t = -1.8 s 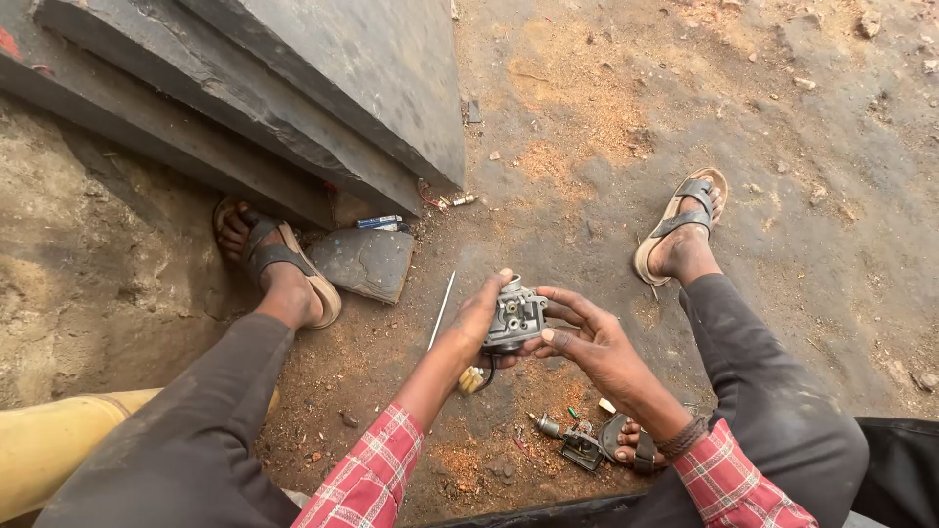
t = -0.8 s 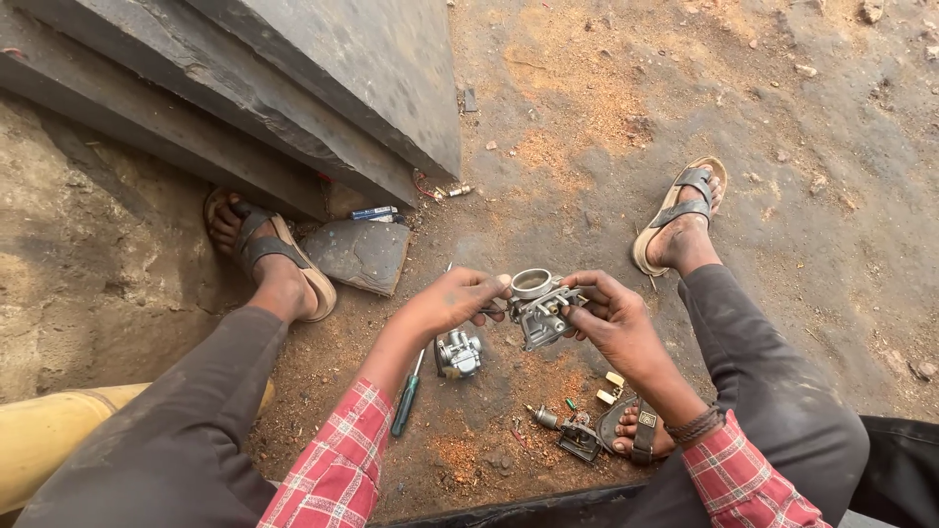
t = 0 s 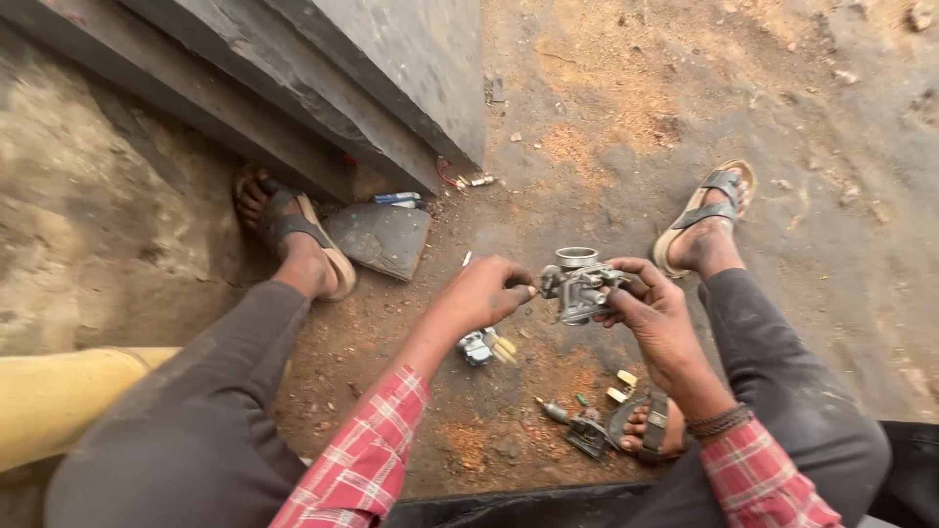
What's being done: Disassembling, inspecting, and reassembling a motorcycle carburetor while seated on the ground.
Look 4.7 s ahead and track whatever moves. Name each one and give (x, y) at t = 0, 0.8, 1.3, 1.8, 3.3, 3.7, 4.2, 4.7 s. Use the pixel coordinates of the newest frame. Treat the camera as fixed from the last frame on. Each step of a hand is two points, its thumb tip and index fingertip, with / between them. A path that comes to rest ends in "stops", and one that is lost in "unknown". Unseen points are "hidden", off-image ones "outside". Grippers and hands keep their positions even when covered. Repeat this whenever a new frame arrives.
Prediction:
open carburetor body with black wire: (582, 287) (590, 282) (581, 279) (569, 283) (574, 283) (552, 285) (532, 298) (462, 349)
left hand: (534, 293)/(532, 286) (526, 299)/(546, 270) (542, 308)/(543, 283) (529, 285)/(529, 273) (530, 268)/(527, 273) (512, 259)/(535, 272) (495, 274)/(521, 281) (324, 263)/(339, 264)
right hand: (612, 291)/(608, 268) (620, 288)/(617, 268) (610, 284)/(605, 274) (599, 287)/(594, 274) (602, 301)/(608, 273) (580, 300)/(584, 275) (557, 313)/(560, 289) (571, 317)/(571, 289)

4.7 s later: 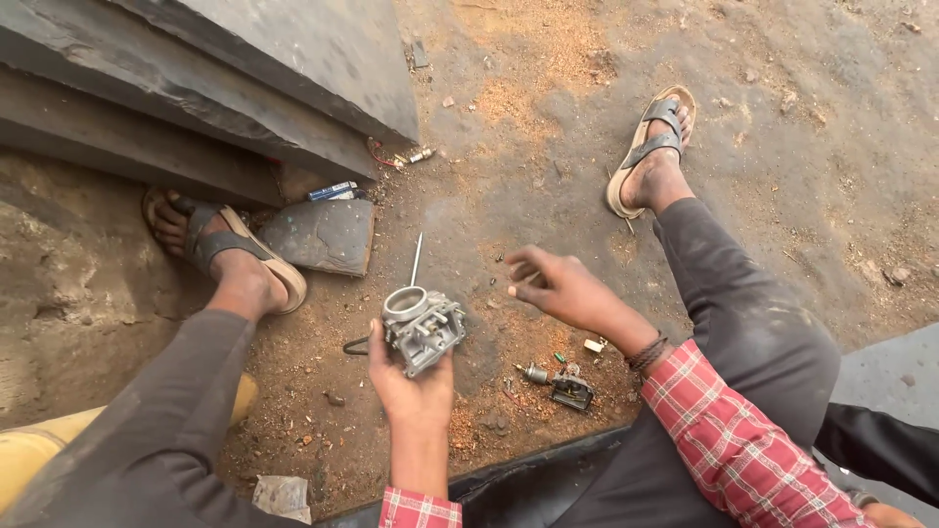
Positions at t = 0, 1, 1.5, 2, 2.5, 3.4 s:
open carburetor body with black wire: (423, 330) (377, 342) (353, 372) (402, 357) (382, 352) (444, 309)
left hand: (259, 266)/(276, 265) (196, 274)/(222, 269) (192, 277)/(220, 271) (161, 307)/(187, 295) (227, 302)/(246, 286) (402, 306)/(421, 284)
right hand: (511, 286)/(509, 257) (493, 347)/(486, 340) (438, 396)/(414, 366) (421, 317)/(394, 307) (407, 326)/(383, 312) (552, 288)/(545, 280)

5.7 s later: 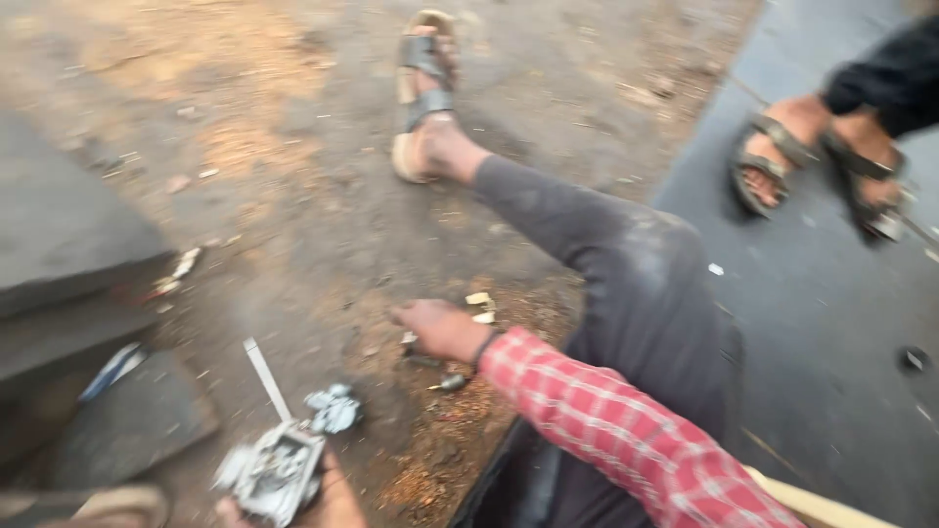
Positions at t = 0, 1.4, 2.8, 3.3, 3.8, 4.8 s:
dark metal float bowl: (421, 356) (393, 362) (331, 453) stops
brass jet tube: hidden hidden (328, 396) outside outside outside
right hand: (419, 343)/(399, 320) (410, 385)/(392, 358) (330, 406)/(330, 391) outside outside outside

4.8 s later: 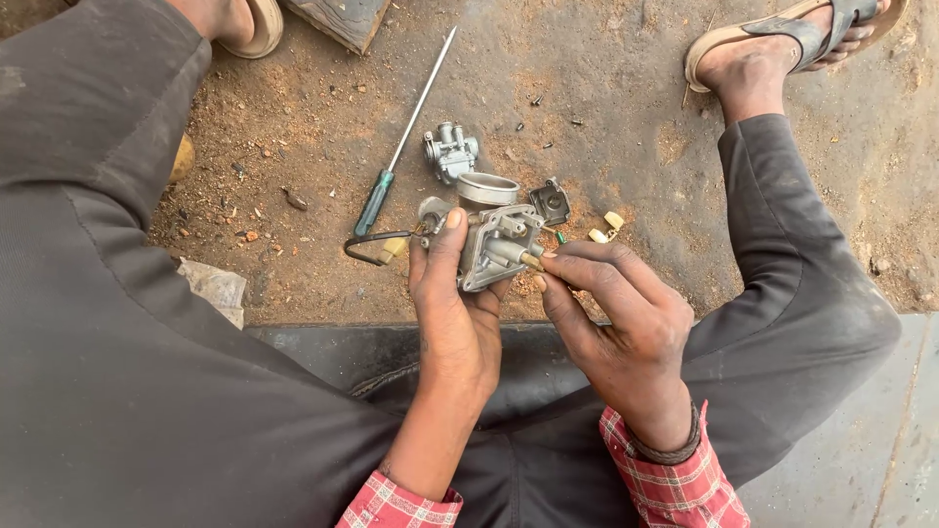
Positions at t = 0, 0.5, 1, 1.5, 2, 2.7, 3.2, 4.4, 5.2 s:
open carburetor body with black wire: (491, 238) (496, 238) (508, 237) (503, 239) (504, 239) (506, 238) (507, 238) (507, 235) (512, 243)
left hand: (451, 220)/(452, 205) (456, 217)/(450, 201) (461, 214)/(478, 202) (454, 215)/(483, 205) (455, 216)/(483, 205) (455, 215)/(483, 206) (459, 215)/(488, 206) (460, 213)/(487, 206) (471, 220)/(489, 215)
right hand: (547, 275)/(554, 257) (533, 263)/(551, 268) (596, 246)/(594, 257) (547, 277)/(602, 236) (545, 273)/(595, 231) (531, 280)/(590, 229) (544, 272)/(578, 224) (524, 270)/(564, 239) (531, 252)/(536, 240)

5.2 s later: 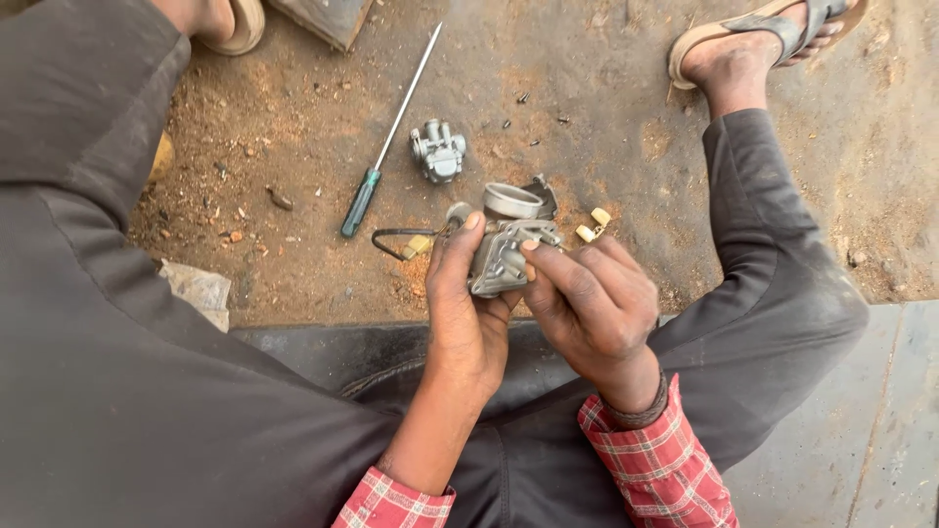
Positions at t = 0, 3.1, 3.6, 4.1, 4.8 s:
right hand: (529, 255)/(535, 243) (512, 290)/(514, 263) (522, 304)/(521, 281) (524, 330)/(525, 306) unknown

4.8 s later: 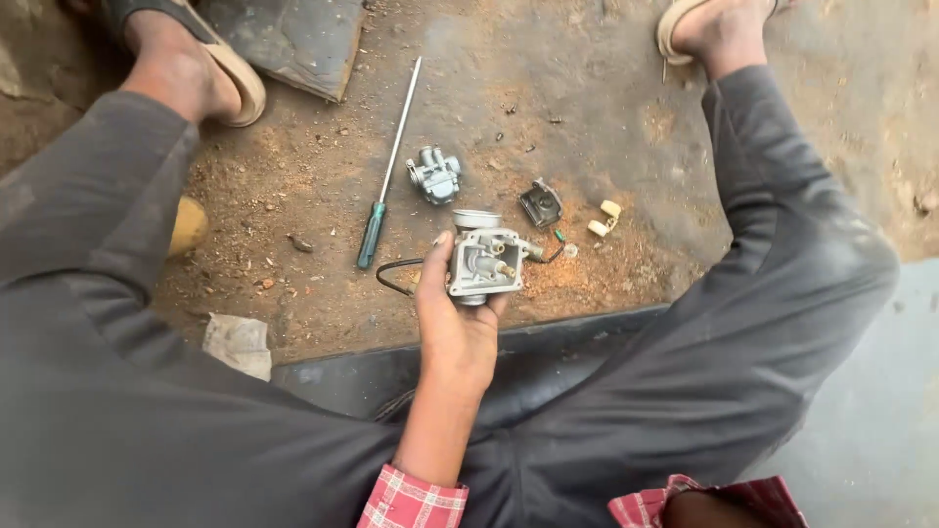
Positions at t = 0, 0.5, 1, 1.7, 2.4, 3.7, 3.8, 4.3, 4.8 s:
open carburetor body with black wire: (486, 260) (517, 268) (536, 263) (516, 305) (500, 295) stops
brass jet tube: (505, 270) (538, 277) (554, 271) (534, 314) hidden hidden hidden hidden hidden
left hand: (439, 239)/(462, 233) (472, 243)/(495, 235) (491, 242)/(515, 235) (477, 287)/(498, 276) (465, 273)/(490, 271) (457, 278)/(485, 274) stops

